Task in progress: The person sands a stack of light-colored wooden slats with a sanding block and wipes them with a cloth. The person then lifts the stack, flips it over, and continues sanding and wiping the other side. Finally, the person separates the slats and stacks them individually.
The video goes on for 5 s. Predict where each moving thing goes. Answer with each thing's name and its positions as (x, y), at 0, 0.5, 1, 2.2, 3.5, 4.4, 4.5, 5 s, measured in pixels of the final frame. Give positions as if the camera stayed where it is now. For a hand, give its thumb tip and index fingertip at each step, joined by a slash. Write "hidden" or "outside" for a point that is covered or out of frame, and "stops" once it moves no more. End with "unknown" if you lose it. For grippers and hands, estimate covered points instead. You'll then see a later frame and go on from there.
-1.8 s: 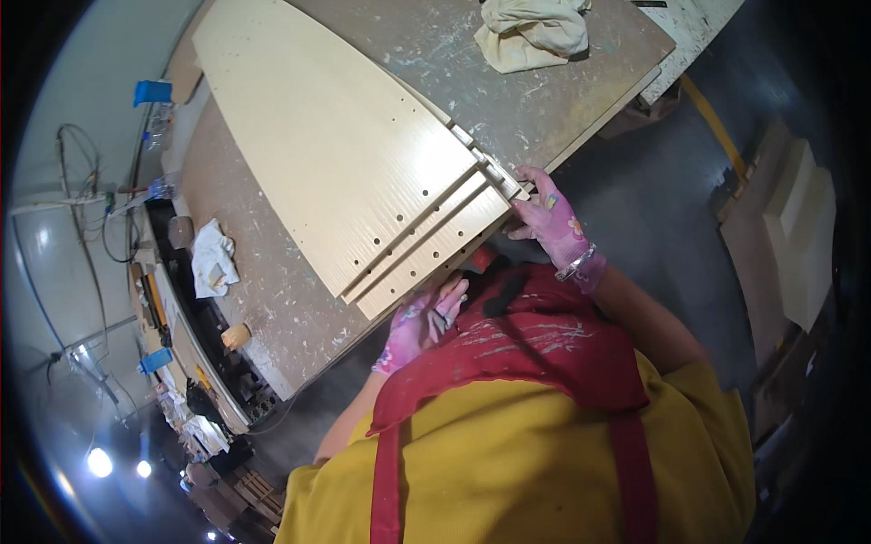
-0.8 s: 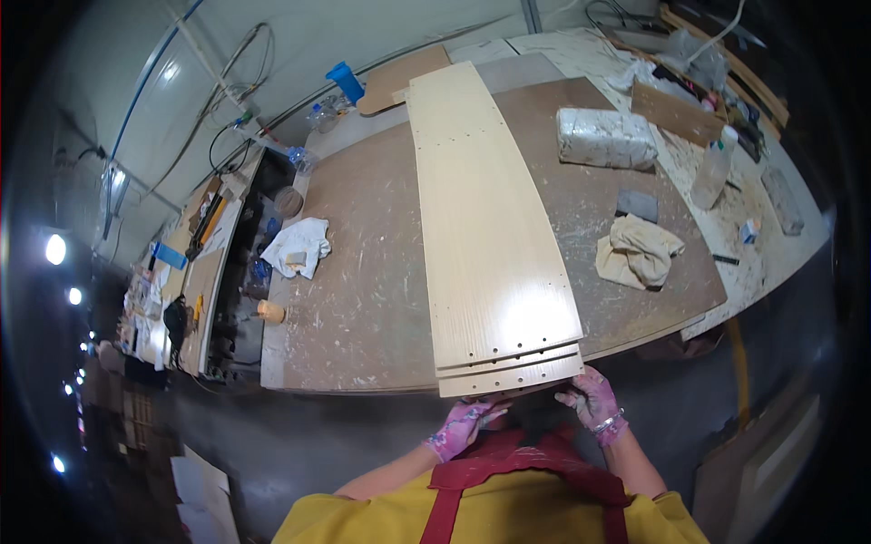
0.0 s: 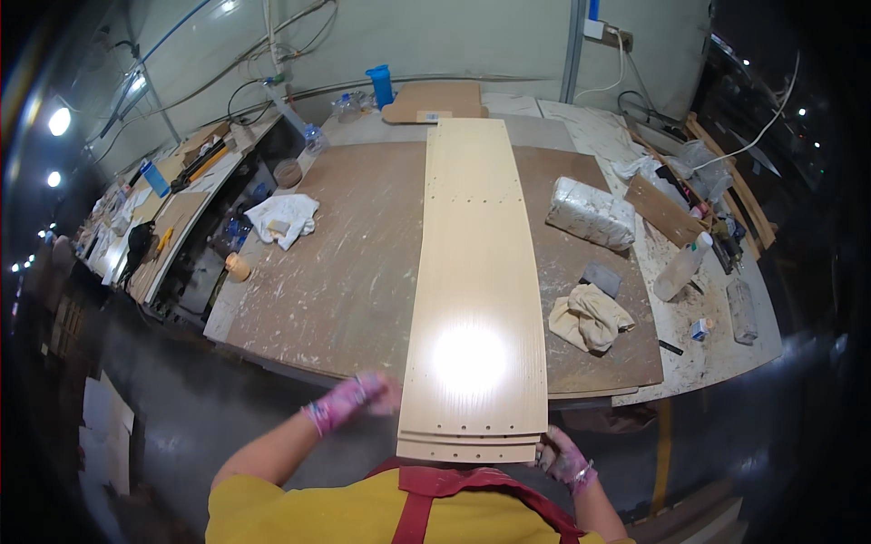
stack of light wooden slats: (476, 258) (487, 256) (527, 261) (467, 283) (409, 278) (412, 261) (413, 261) (406, 263)
left hand: (384, 383)/(397, 382) (451, 223)/(458, 221) (491, 227)/(494, 226) (433, 314)/(440, 281) (406, 238)/(367, 217) (368, 273)/(323, 255) (367, 273)/(323, 256) (356, 295)/(343, 286)
right hand: (549, 425)/(529, 431) (528, 407)/(518, 401) (572, 416)/(558, 414) (574, 393)/(572, 406) (473, 299)/(477, 286) (480, 276)/(489, 260) (477, 276)/(489, 258) (436, 253)/(474, 225)

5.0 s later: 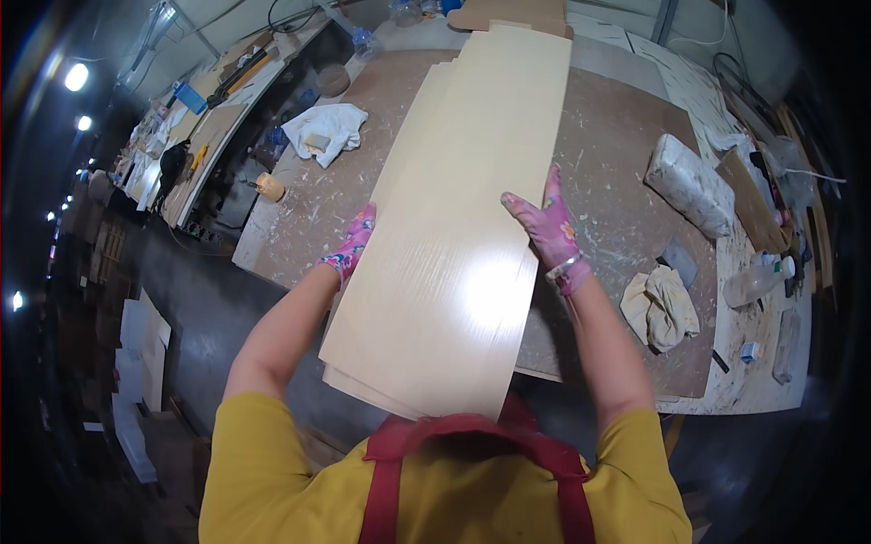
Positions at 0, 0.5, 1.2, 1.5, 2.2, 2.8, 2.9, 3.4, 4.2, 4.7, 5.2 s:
stack of light wooden slats: (463, 197) (461, 198) (418, 184) (427, 185) (409, 209) (424, 255) (425, 260) (402, 198) (437, 167) (465, 165) (429, 193)
left hand: (400, 227)/(387, 211) (379, 156)/(382, 167) (360, 161)/(391, 174) (356, 148)/(392, 161) (355, 164)/(386, 175) (345, 213)/(380, 217) (344, 220)/(377, 224) (342, 238)/(370, 238) (403, 182)/(422, 181) (409, 155)/(428, 157) (426, 134)/(443, 147)
right hand: (502, 196)/(551, 165) (528, 153)/(515, 154) (458, 148)/(494, 148) (495, 107)/(497, 113) (488, 189)/(476, 184) (474, 248)/(447, 247) (478, 252)/(451, 251) (480, 248)/(456, 246) (490, 219)/(464, 214) (517, 220)/(505, 212) (495, 171)/(466, 171)

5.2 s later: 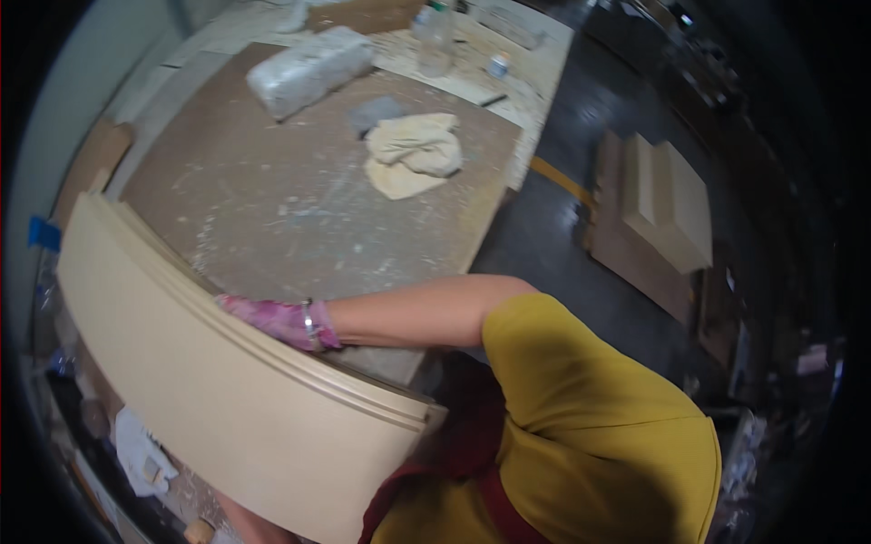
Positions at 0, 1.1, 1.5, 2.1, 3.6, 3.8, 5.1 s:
stack of light wooden slats: (218, 374) (247, 368) (222, 350) (194, 341) (259, 402) (256, 403) (249, 379)
left hand: (158, 349)/(176, 335) (178, 453)/(188, 409) (217, 435)/(237, 382) (206, 442)/(205, 404) (363, 475)/(292, 468) (374, 480)/(282, 487) (345, 462)/(294, 463)
right hand: (207, 295)/(200, 326) (276, 272)/(268, 298) (305, 293)/(294, 326) (324, 289)/(305, 323) (395, 376)/(340, 308) (416, 377)/(355, 305) (388, 357)/(366, 318)

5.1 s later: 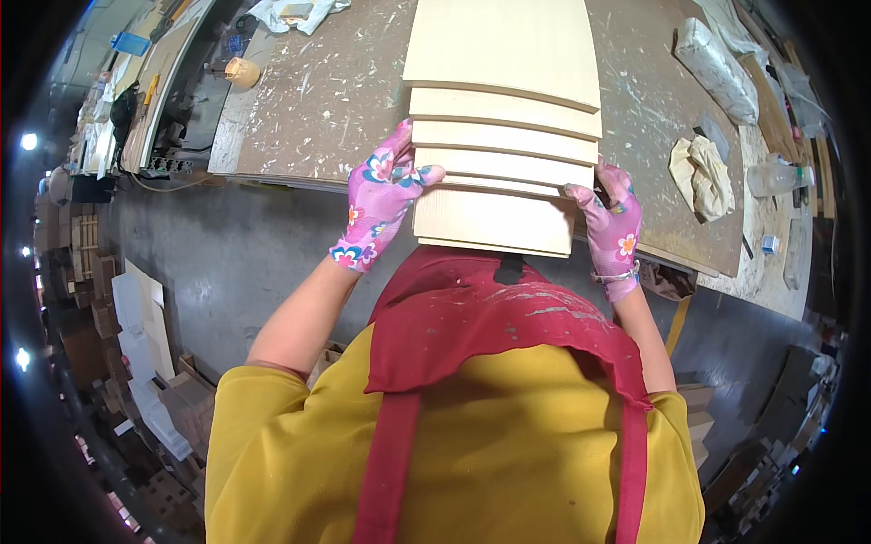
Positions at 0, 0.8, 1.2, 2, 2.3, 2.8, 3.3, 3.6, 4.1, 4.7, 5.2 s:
stack of light wooden slats: (504, 61) (506, 57) (504, 42) (509, 39) (506, 30) (510, 9) (506, 7) (497, 35) (498, 68) (499, 75) (498, 58)
left hand: (442, 171)/(407, 125) (449, 167)/(414, 119) (447, 155)/(416, 104) (439, 210)/(410, 129) (435, 237)/(410, 141) (428, 155)/(389, 165) (419, 161)/(391, 178) (413, 195)/(395, 212) (405, 240)/(389, 164) (449, 232)/(406, 156) (437, 199)/(403, 149)
right hand: (567, 189)/(590, 162) (567, 186)/(587, 165) (569, 172)/(585, 158) (556, 257)/(585, 181) (544, 259)/(579, 182) (550, 176)/(575, 186) (549, 176)/(564, 201) (545, 217)/(555, 228) (574, 249)/(584, 195) (542, 249)/(579, 184) (547, 221)/(577, 171)

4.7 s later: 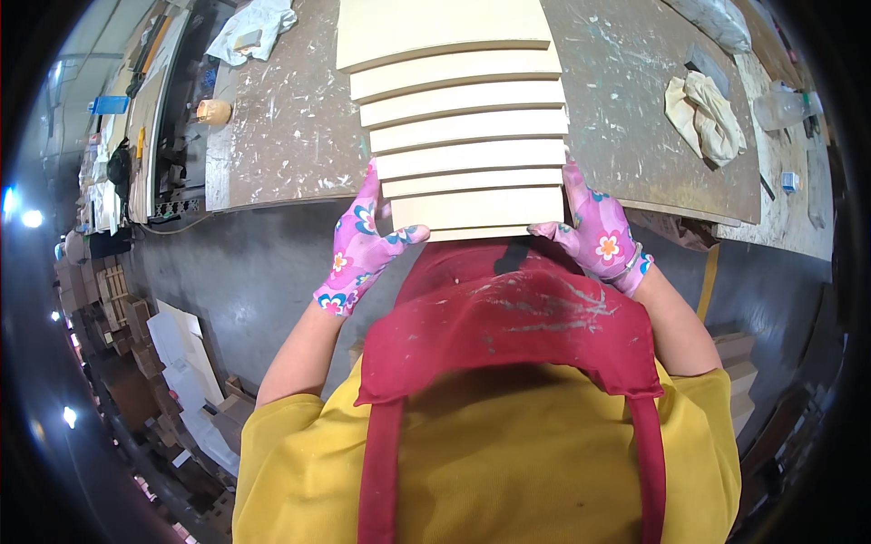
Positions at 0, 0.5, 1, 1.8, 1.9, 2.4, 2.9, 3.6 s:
stack of light wooden slats: (449, 54) (443, 37) (446, 21) (448, 45) (447, 46) (451, 44) (452, 48) (444, 48)
left hand: (432, 230)/(377, 160) (415, 198)/(373, 154) (402, 160)/(382, 177) (392, 198)/(379, 204) (395, 199)/(382, 198) (406, 188)/(393, 179) (436, 236)/(411, 179) (433, 229)/(402, 163)
right hand: (537, 229)/(565, 151) (536, 198)/(559, 137) (539, 142)/(579, 156) (551, 187)/(576, 178) (549, 192)/(569, 177) (544, 188)/(565, 161) (533, 232)/(553, 172) (532, 230)/(563, 177)

